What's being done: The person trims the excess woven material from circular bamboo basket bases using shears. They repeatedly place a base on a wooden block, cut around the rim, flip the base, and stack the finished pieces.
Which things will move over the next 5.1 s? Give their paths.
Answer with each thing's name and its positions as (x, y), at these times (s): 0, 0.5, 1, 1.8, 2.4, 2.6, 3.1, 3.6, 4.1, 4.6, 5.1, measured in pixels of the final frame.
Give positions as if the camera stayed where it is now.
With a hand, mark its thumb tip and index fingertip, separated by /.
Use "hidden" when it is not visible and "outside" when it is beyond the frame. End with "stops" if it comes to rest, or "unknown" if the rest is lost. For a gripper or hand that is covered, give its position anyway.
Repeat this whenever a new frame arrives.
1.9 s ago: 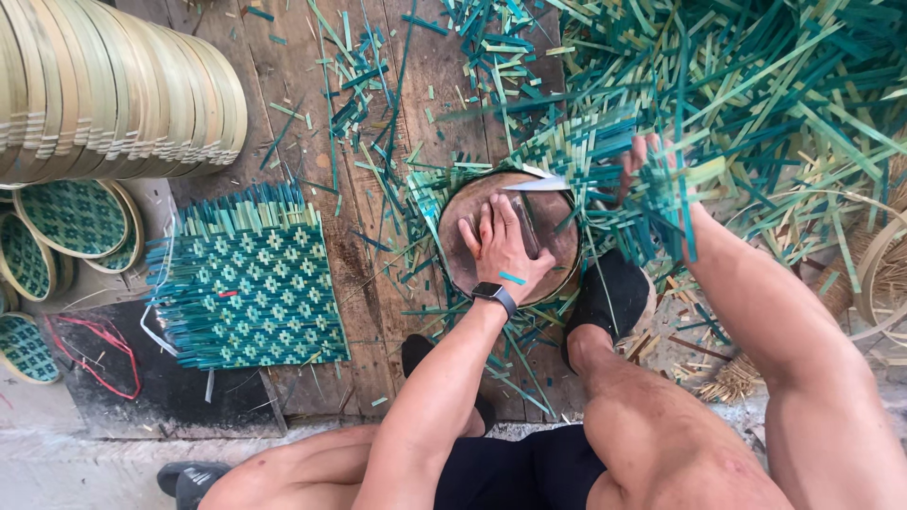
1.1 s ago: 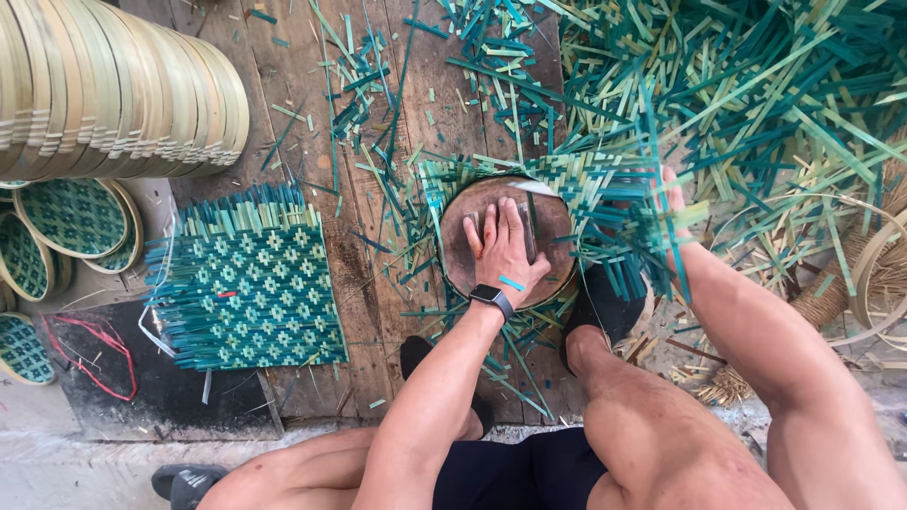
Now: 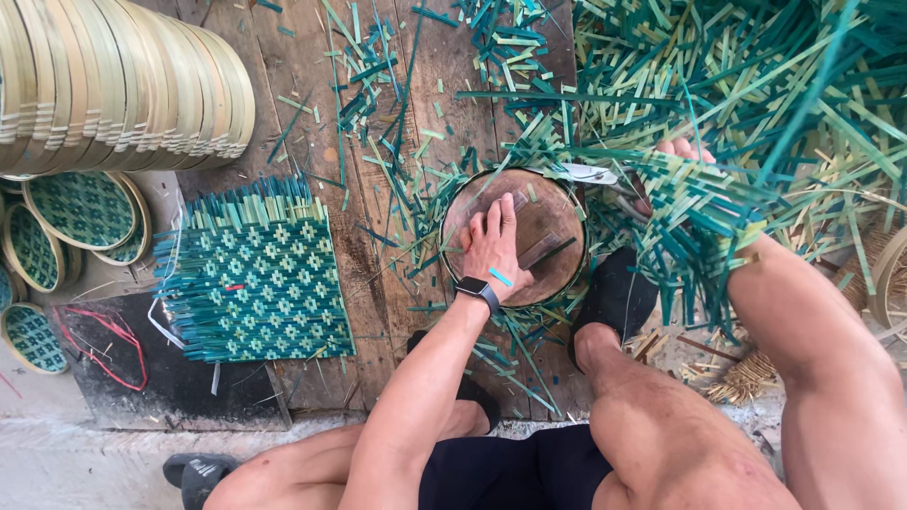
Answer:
large metal shears: (604, 176) (591, 180) (590, 174) (574, 172) (786, 173) (715, 235) (790, 124) (681, 150) stops
round wooden mold block: (513, 237) (513, 239) (503, 237) (505, 241) (511, 240) (524, 242) (510, 245) (516, 240) (527, 242) (507, 242) (518, 219)
round woven basket base with bamboo rim: (513, 238) (513, 240) (503, 238) (504, 242) (511, 241) (521, 243) (503, 246) (508, 243) (519, 247) (507, 243) (519, 217)
teal woven offcut strip: (687, 220) (690, 260) (681, 252) (660, 252) (830, 130) (825, 117) hidden hidden hidden hidden hidden
left hand: (526, 279)/(503, 194) (514, 286)/(526, 203) (495, 275)/(546, 223) (500, 258)/(552, 242) (527, 240)/(497, 191) (523, 210)/(506, 165) (513, 213)/(499, 178) (527, 183)/(525, 178) (538, 187)/(532, 171) (448, 219)/(439, 216) (490, 278)/(489, 281)
right hand: (640, 203)/(654, 159) (615, 199)/(645, 163) (616, 200)/(639, 163) (612, 186)/(622, 181) (742, 194)/(770, 205) (693, 258)/(721, 268) (750, 143)/(798, 160) (607, 218)/(626, 202) (581, 226)/(588, 226) (569, 244)/(581, 239) (589, 236)/(596, 233)

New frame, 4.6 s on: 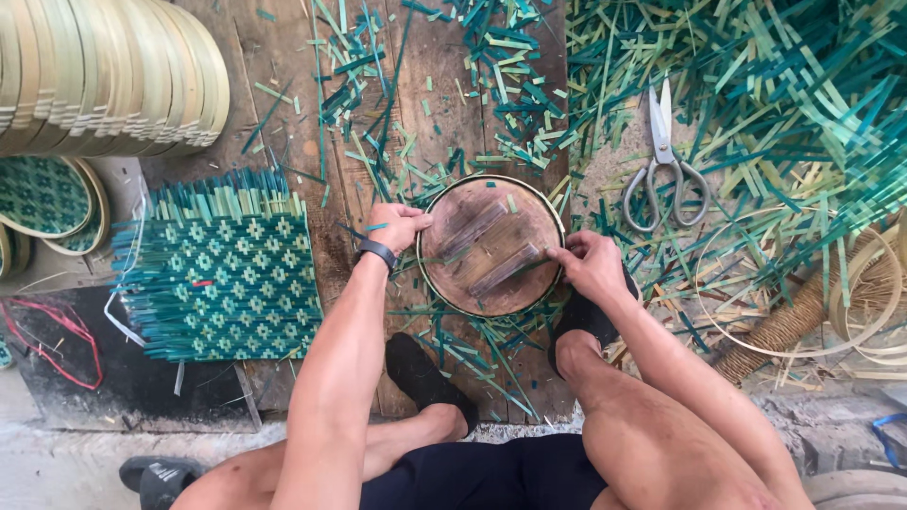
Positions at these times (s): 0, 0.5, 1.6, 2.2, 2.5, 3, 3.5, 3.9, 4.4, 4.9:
round wooden mold block: (490, 246) (502, 223) (541, 247) (649, 227) (643, 249) (532, 243) (497, 230) (490, 226) (489, 295) hidden
round woven basket base with bamboo rim: (490, 246) (502, 220) (529, 210) (448, 185) (411, 80) hidden hidden hidden hidden hidden
square teal woven mat: (227, 273) (227, 273) (227, 273) (227, 273) (227, 273) (227, 273) (214, 305) (176, 308) (331, 292) (496, 217)
small red strip: (203, 283) (203, 283) (203, 283) (203, 283) (203, 283) (203, 283) (203, 283) (170, 307) (313, 230) (495, 178)
left hand: (430, 220)/(422, 217) (473, 281)/(471, 284) (512, 275)/(473, 232) (398, 227)/(416, 223) (412, 147)/(425, 153) (477, 220)/(479, 216) (339, 286)/(279, 281) (255, 293)/(249, 294) (406, 347)/(410, 307) (422, 244)/(406, 233)
right hand: (552, 249)/(564, 244) (572, 241)/(579, 239) (543, 224)/(545, 207) (705, 242)/(658, 210) (686, 249)/(656, 221) (604, 218)/(572, 218) (580, 238)/(572, 243) (581, 233)/(575, 243) (637, 194)/(592, 209) (592, 222)/(590, 207)

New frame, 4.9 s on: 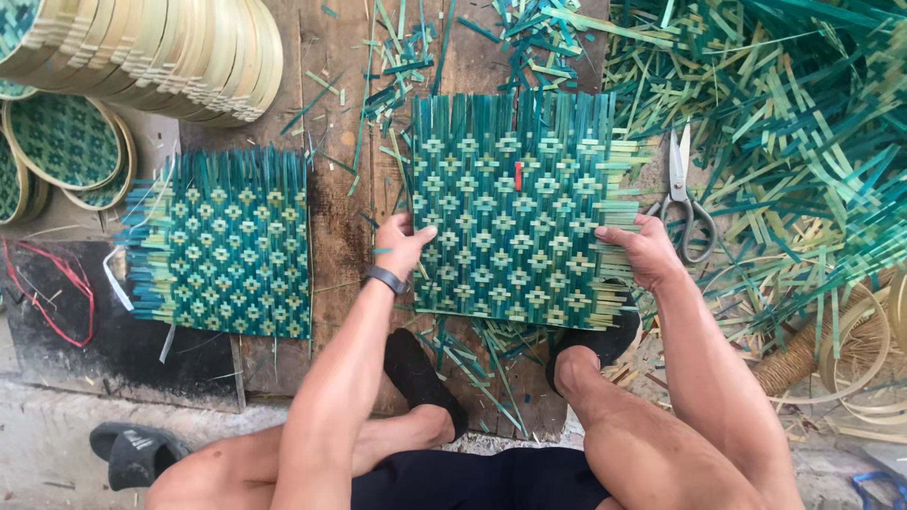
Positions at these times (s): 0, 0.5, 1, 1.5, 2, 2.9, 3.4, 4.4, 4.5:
square teal woven mat: (513, 210) (519, 205) (519, 209) (543, 203) (549, 198) stops
thin bamboo hoop: hidden hidden hidden hidden hidden outside outside (636, 231) (680, 359)
left hand: (433, 231)/(419, 218) (435, 223)/(425, 219) (436, 221)/(428, 215) (445, 209)/(418, 187) (417, 213)/(389, 195) (405, 213)/(384, 192) (409, 213)/(391, 194) (437, 209)/(484, 213) (446, 226)/(507, 212)
right hand: (600, 236)/(600, 223) (573, 204)/(598, 193) (531, 179)/(542, 179) outside outside outside (858, 464)/(874, 479) (848, 216)/(875, 187) (793, 234)/(808, 210)

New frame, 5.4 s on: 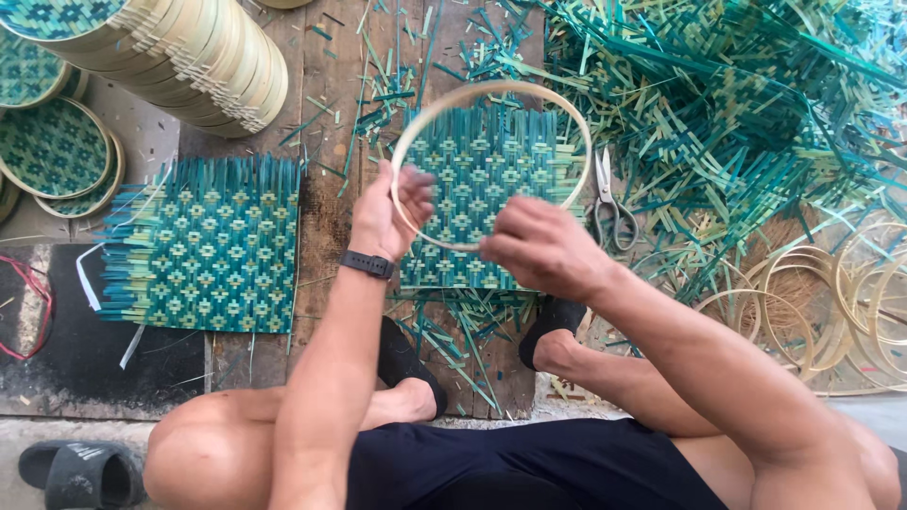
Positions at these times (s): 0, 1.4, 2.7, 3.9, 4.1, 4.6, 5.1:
square teal woven mat: (485, 201) (485, 201) (485, 201) (471, 202) (468, 206) (469, 206) (466, 213)
thin bamboo hoop: (492, 166) (470, 218) (470, 222) (469, 226) (466, 227) stops
left hand: (376, 162)/(410, 173) (410, 218)/(403, 211) (407, 208)/(400, 208) (455, 159)/(446, 154) (453, 157)/(445, 154) (457, 158)/(449, 155) (456, 162)/(456, 163)
right hand: (492, 260)/(482, 249) (532, 212)/(537, 204) (530, 211)/(538, 207) (450, 265)/(434, 235) (434, 289)/(436, 245) (434, 276)/(430, 250) (473, 188)/(482, 158)

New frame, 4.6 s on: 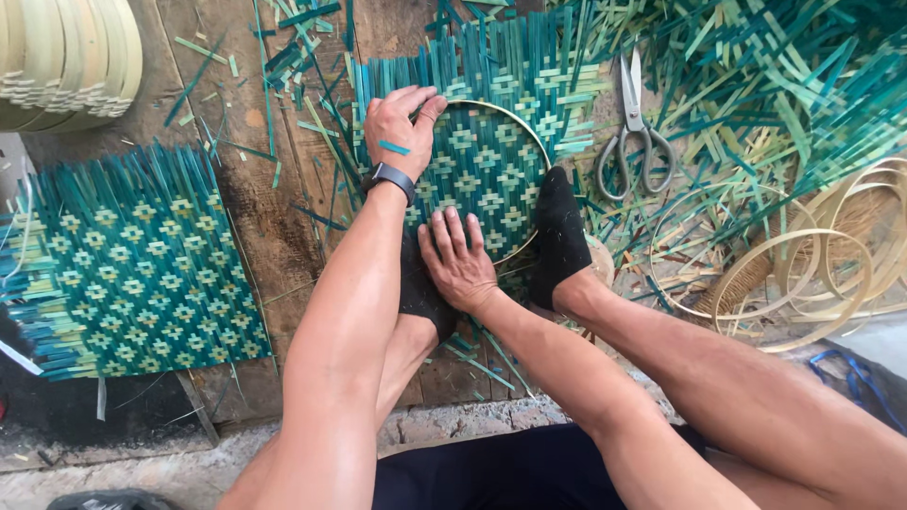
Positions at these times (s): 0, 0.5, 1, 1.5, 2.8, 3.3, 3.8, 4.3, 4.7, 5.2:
square teal woven mat: (471, 163) (467, 178) (469, 191) (470, 200) (482, 195) (467, 172) (461, 189) (480, 269) (481, 288) (493, 280)
thin bamboo hoop: (471, 184) (467, 194) (468, 197) (470, 205) (487, 194) (467, 172) (461, 189) (480, 184) (487, 191) (497, 189)
left hand: (445, 103)/(433, 95) (445, 107)/(444, 106) (453, 112)/(449, 114) (453, 114)/(433, 103) (397, 190)/(399, 201) (359, 199)/(349, 196) (358, 188)/(382, 183) (395, 215)/(402, 218) (367, 209)/(358, 203) (422, 195)/(393, 191)
right hand: (436, 260)/(427, 230) (473, 152)/(480, 108) (519, 123)/(533, 122) (490, 106)/(503, 102) (384, 164)/(408, 150) (680, 205)/(710, 180) (538, 187)/(552, 183) (588, 169)/(602, 151) (459, 227)/(500, 139) (469, 216)/(504, 142)

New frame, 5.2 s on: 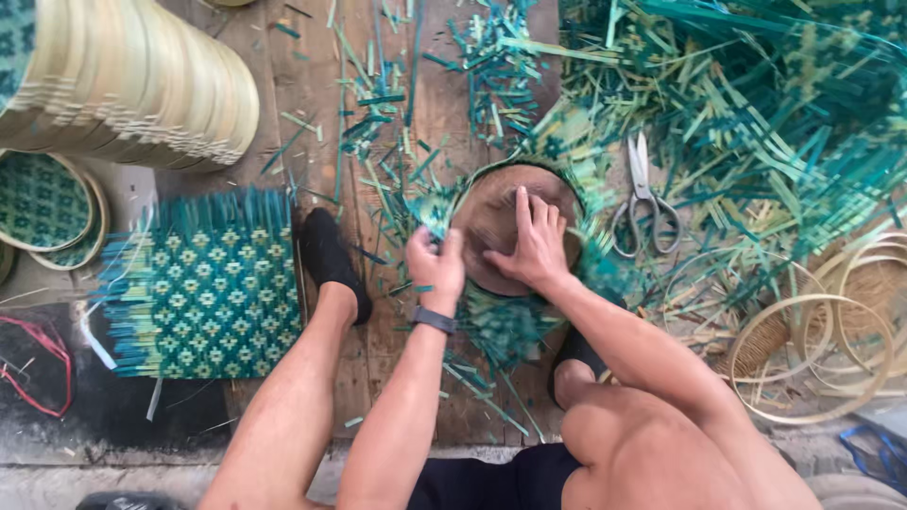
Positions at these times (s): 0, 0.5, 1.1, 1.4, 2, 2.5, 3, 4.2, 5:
large metal shears: (642, 191) (628, 192) (593, 220) (600, 224) (568, 203) (554, 197) (558, 197) (570, 196) (578, 203)
round wooden mold block: (516, 229) (493, 238) (491, 240) (497, 245) (500, 248) (497, 249) (493, 247) stops
square teal woven mat: (510, 312) (513, 308) (508, 311) (508, 319) (503, 322) (495, 327) (432, 297) (413, 244) (491, 172)
thin bamboo hoop: (516, 229) (498, 237) (495, 240) (500, 244) (504, 248) (501, 249) (496, 246) stops
left hand: (449, 231)/(424, 229) (523, 265)/(483, 199) (519, 269)/(492, 202) (513, 276)/(505, 206) (508, 282)/(518, 215) (488, 277)/(528, 226) (534, 240)/(478, 218) (508, 275)/(507, 221) (499, 279)/(495, 210)
right hand: (489, 248)/(519, 185) (617, 248)/(652, 227) (593, 244)/(622, 222) (617, 239)/(634, 227) (593, 222)/(622, 202) (581, 217)/(604, 197) (587, 218)/(607, 200) (582, 218)/(616, 195) (605, 221)/(624, 209)

